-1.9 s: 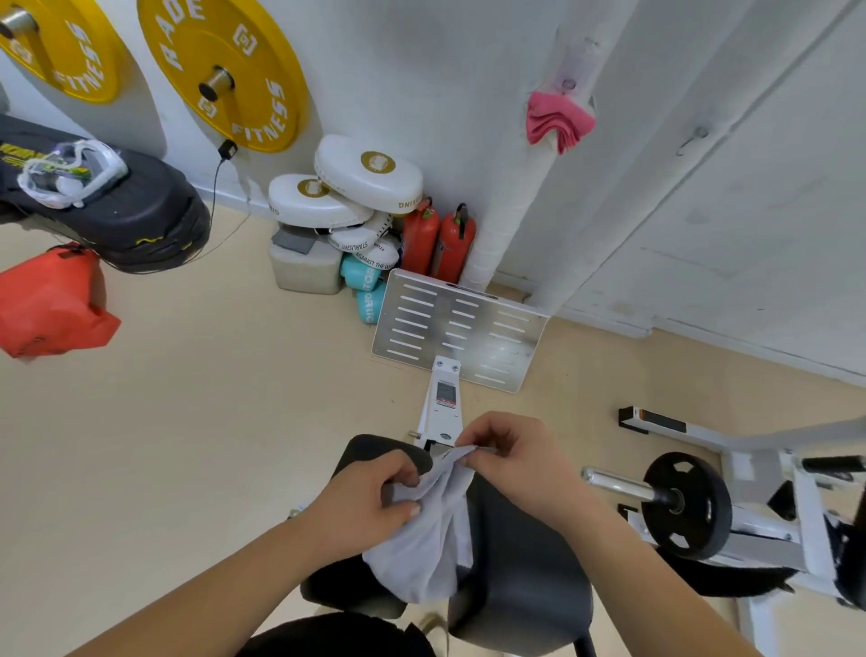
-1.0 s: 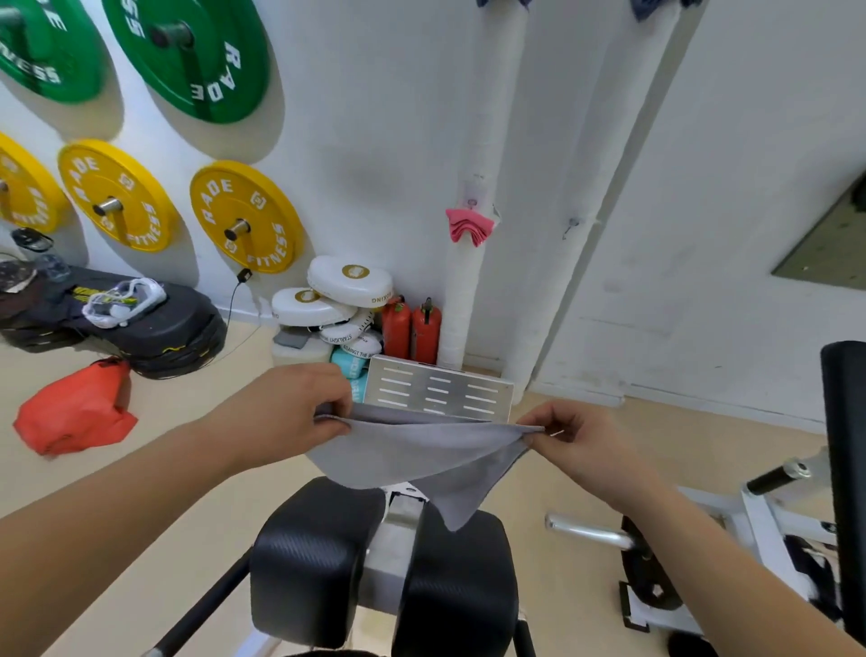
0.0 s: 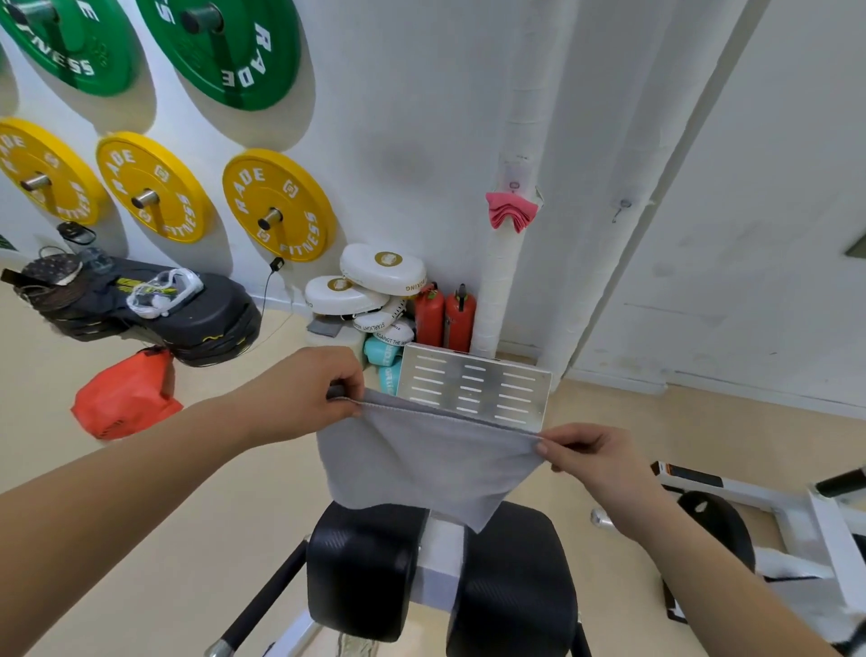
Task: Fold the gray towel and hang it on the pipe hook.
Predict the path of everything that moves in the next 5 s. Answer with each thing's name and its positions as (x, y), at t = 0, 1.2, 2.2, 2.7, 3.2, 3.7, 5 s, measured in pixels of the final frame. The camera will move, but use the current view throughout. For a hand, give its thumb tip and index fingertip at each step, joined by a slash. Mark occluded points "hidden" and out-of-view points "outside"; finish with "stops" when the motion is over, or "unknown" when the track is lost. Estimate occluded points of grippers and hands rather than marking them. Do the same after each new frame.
gray towel: (424, 458) (357, 534) (364, 528) (321, 516) (372, 524) (357, 531) (354, 533)
left hand: (356, 409)/(355, 403) (284, 510)/(286, 514) (328, 499)/(322, 508) (280, 474)/(269, 484) (374, 503)/(381, 497) (338, 502)/(340, 498) (335, 484)/(338, 484)
right hand: (540, 448)/(537, 444) (430, 552)/(430, 554) (419, 512)/(418, 512) (394, 512)/(405, 500) (400, 538)/(403, 515) (372, 527)/(388, 499) (375, 557)/(386, 503)

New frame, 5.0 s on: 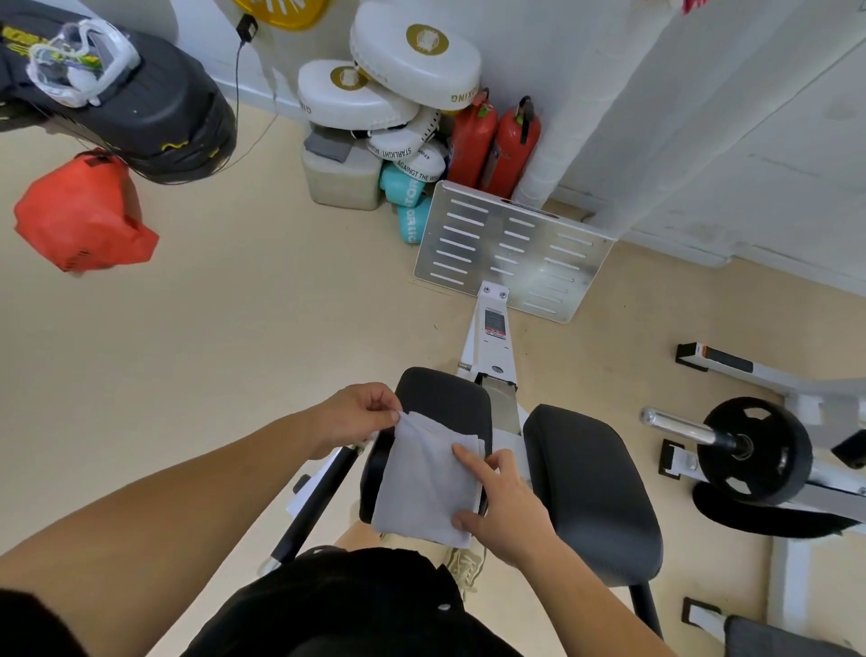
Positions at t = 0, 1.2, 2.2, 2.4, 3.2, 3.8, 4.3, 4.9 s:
gray towel: (425, 480) (426, 486) (459, 557) (450, 533) (408, 488) (445, 460) (453, 482) (452, 567)
left hand: (395, 416)/(399, 419) (447, 425)/(421, 425) (469, 529)/(452, 508) (454, 496)/(435, 477) (388, 498)/(374, 463) (457, 497)/(443, 450) (455, 492)/(418, 464) (433, 562)/(468, 523)
right hand: (452, 507)/(461, 441) (455, 511)/(463, 445) (481, 540)/(460, 477) (492, 541)/(497, 494) (428, 513)/(430, 452) (464, 515)/(447, 468) (487, 507)/(470, 454) (465, 617)/(475, 537)

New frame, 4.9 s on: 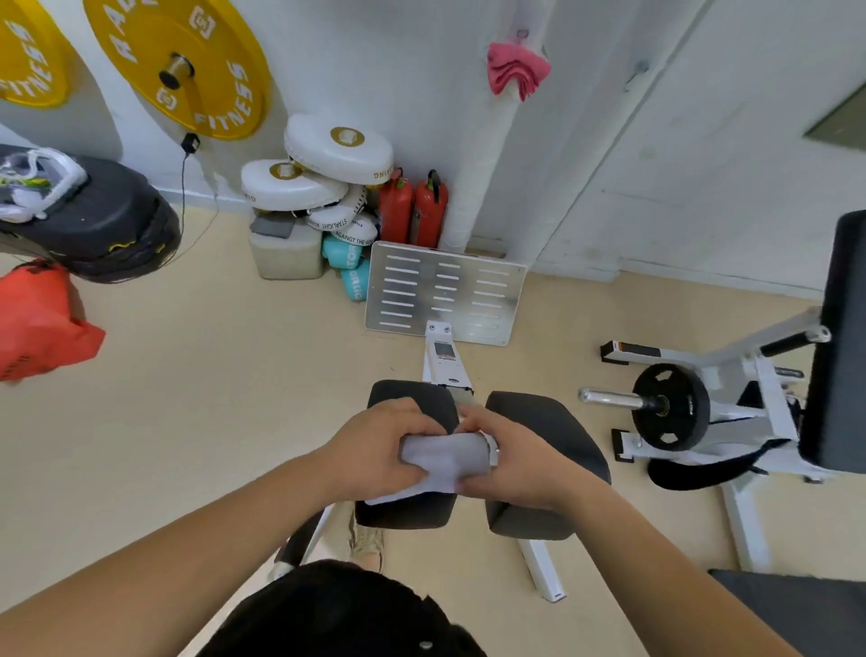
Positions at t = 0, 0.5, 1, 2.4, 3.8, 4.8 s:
gray towel: (440, 462) (375, 547) (57, 354) outside (630, 73) (636, 75)
left hand: (425, 465)/(446, 434) (327, 593)/(342, 503) outside/(9, 346) outside (613, 64)/(613, 51) (614, 73)/(636, 73)
right hand: (455, 486)/(452, 435) (415, 570)/(426, 505) (98, 348)/(144, 331) (510, 8)/(537, 12) (648, 69)/(645, 75) (655, 67)/(633, 80)

